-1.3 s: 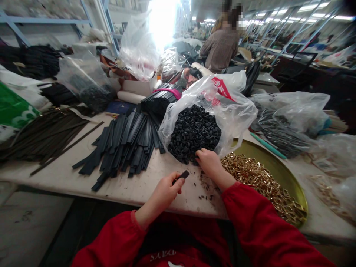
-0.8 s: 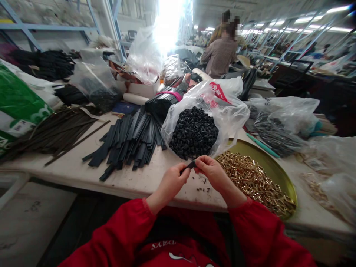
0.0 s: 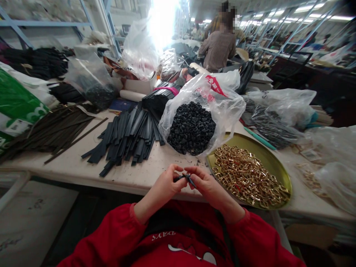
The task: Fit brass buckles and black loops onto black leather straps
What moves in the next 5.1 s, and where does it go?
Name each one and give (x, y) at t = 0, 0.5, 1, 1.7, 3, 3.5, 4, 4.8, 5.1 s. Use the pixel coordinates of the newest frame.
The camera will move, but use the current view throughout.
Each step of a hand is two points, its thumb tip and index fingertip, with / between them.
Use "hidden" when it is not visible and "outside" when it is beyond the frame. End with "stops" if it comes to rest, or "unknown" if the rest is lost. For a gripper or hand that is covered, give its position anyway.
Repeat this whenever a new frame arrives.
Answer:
black leather strap with brass buckle: (185, 178) (184, 180) (186, 182) (186, 192) (176, 175) (171, 174) stops
black leather strap: hidden hidden hidden hidden (140, 132) (171, 162) (169, 181) (184, 171) (185, 177)
small black loop: (179, 177) (179, 179) (186, 181) hidden hidden hidden hidden hidden hidden
small black loop: hidden hidden hidden hidden hidden (192, 150) (193, 151) (192, 165) (191, 169)
left hand: (188, 179)/(184, 173) (188, 182)/(186, 181) (188, 182)/(186, 183) (188, 197)/(188, 209) (146, 140)/(143, 139) (167, 165)/(166, 172) (175, 176)/(179, 172) (182, 174)/(182, 181) (183, 181)/(186, 186)
right hand: (190, 175)/(186, 174) (189, 175)/(195, 180) (189, 178)/(189, 179) (189, 190)/(185, 190) (193, 174)/(192, 174) (193, 153)/(194, 154) (193, 154)/(190, 150) (193, 166)/(193, 161) (194, 170)/(193, 165)

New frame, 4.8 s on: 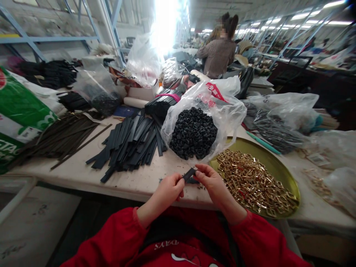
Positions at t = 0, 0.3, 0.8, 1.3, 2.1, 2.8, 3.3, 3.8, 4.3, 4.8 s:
black leather strap: (186, 177) (188, 183) (188, 188) (194, 186) (204, 183) (195, 182) (196, 182) (195, 186) (193, 182) (186, 166)
small black loop: (195, 171) (193, 175) (190, 185) hidden hidden hidden hidden hidden hidden hidden
brass buckle: hidden hidden hidden hidden (213, 179) (200, 182) (192, 184) (190, 186) (189, 184) hidden
left hand: (184, 180)/(184, 187) (186, 187)/(189, 192) (189, 189)/(190, 197) unknown
right hand: (196, 172)/(196, 166) (196, 176)/(196, 170) (193, 185)/(193, 182) (204, 181)/(204, 171) (214, 177)/(217, 181) (201, 180)/(199, 177) (200, 178)/(199, 185) (194, 188)/(197, 188) (190, 183)/(194, 185) (200, 154)/(199, 154)

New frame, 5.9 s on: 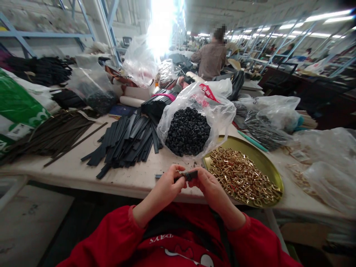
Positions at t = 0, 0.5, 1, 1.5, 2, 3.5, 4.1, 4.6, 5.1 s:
black leather strap: (187, 176) (185, 170) (185, 164) (182, 174) (163, 180) (163, 170) stops
black leather strap: hidden hidden hidden hidden hidden (152, 150) (173, 157) (178, 169) (184, 173)
brass buckle: (182, 174) (188, 178) (197, 183) (197, 191) hidden (195, 177) stops
small black loop: (189, 175) (180, 180) (187, 184) hidden hidden hidden hidden hidden hidden
small black loop: hidden hidden hidden hidden hidden (188, 150) (188, 156) (188, 165) (183, 174)
left hand: (185, 178)/(185, 172) (185, 181)/(182, 182) (188, 184)/(187, 184) (189, 192)/(186, 200) (158, 152)/(157, 155) (151, 158)/(148, 156) (166, 162)/(167, 162) (174, 172)/(172, 175) (181, 178)/(183, 177)
right hand: (196, 171)/(190, 176) (189, 179)/(192, 184) (189, 182)/(188, 184) (189, 187)/(184, 185) (183, 168)/(183, 172) (189, 151)/(190, 151) (192, 157)/(190, 155) (189, 165)/(189, 162) (183, 177)/(184, 174)

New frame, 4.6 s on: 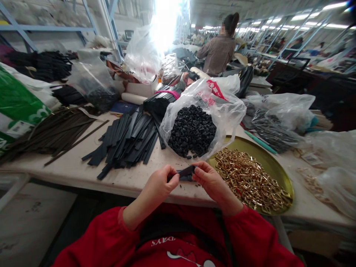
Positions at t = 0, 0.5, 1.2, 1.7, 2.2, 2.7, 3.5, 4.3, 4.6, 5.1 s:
black leather strap: (182, 173) (189, 178) (192, 179) (191, 172) (184, 170) (182, 171) (184, 178) (191, 184) stops
small black loop: (193, 169) (187, 178) hidden hidden hidden hidden hidden hidden hidden hidden
brass buckle: hidden hidden (218, 157) (198, 175) (192, 175) (188, 178) (189, 183) (187, 190) stops
left hand: (178, 176)/(176, 179) (186, 182)/(187, 182) (190, 185)/(189, 191) (195, 179)/(193, 180) (188, 176)/(187, 180) (185, 179)/(185, 183) (186, 185)/(184, 188) (187, 192)/(190, 194) (187, 192)/(185, 196) (190, 194)/(186, 199)
right hand: (194, 169)/(194, 166) (188, 182)/(188, 178) (220, 162)/(218, 165) (197, 177)/(196, 178) (191, 180)/(191, 180) (187, 188)/(188, 190) (192, 189)/(189, 195) (190, 187)/(191, 186) (191, 185)/(190, 191) (193, 186)/(191, 192)

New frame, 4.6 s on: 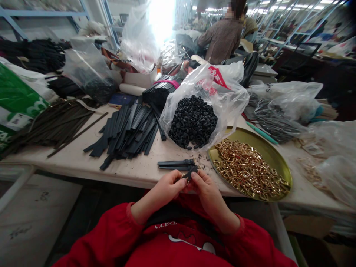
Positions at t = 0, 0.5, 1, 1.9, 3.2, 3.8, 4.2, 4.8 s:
black leather strap: (189, 174) (190, 175) (191, 177) (178, 157) (185, 174) (183, 176) (185, 184) (188, 192)
brass buckle: (184, 177) (185, 179) (185, 179) hidden (182, 175) (184, 173) (192, 180) (203, 190)
small black loop: hidden hidden hidden (190, 144) (188, 171) (178, 174) (179, 182) (188, 192)
left hand: (187, 180)/(185, 184) (189, 182)/(186, 187) (188, 182)/(185, 187) (178, 158)/(179, 158) (185, 178)/(189, 172) (184, 176)/(178, 173) (186, 182)/(184, 180) (191, 197)/(192, 192)
right hand: (191, 174)/(189, 179) (193, 174)/(191, 181) (192, 177)/(192, 179) (191, 145)/(188, 146) (189, 169)/(185, 170) (188, 173)/(185, 175) (190, 185)/(193, 186) (192, 191)/(192, 191)

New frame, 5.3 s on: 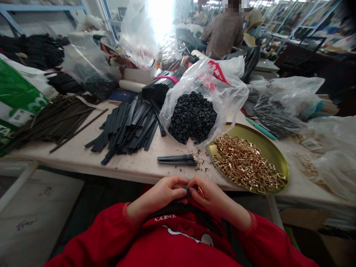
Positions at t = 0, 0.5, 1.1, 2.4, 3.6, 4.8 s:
black leather strap: (187, 191) (188, 175) (183, 164) (168, 152) (169, 149) (169, 149)
black leather strap: hidden hidden hidden (137, 122) (180, 150) (192, 154)
brass buckle: (200, 191) (201, 176) (196, 165) hidden hidden hidden
left hand: (188, 194)/(193, 188) (188, 180)/(187, 190) (184, 168)/(182, 174) (142, 130)/(142, 131) (178, 153)/(177, 158) (193, 158)/(193, 161)
right hand: (191, 190)/(189, 192) (190, 175)/(185, 172) (187, 162)/(184, 159) (181, 150)/(181, 149) (186, 146)/(185, 145) (217, 147)/(216, 151)

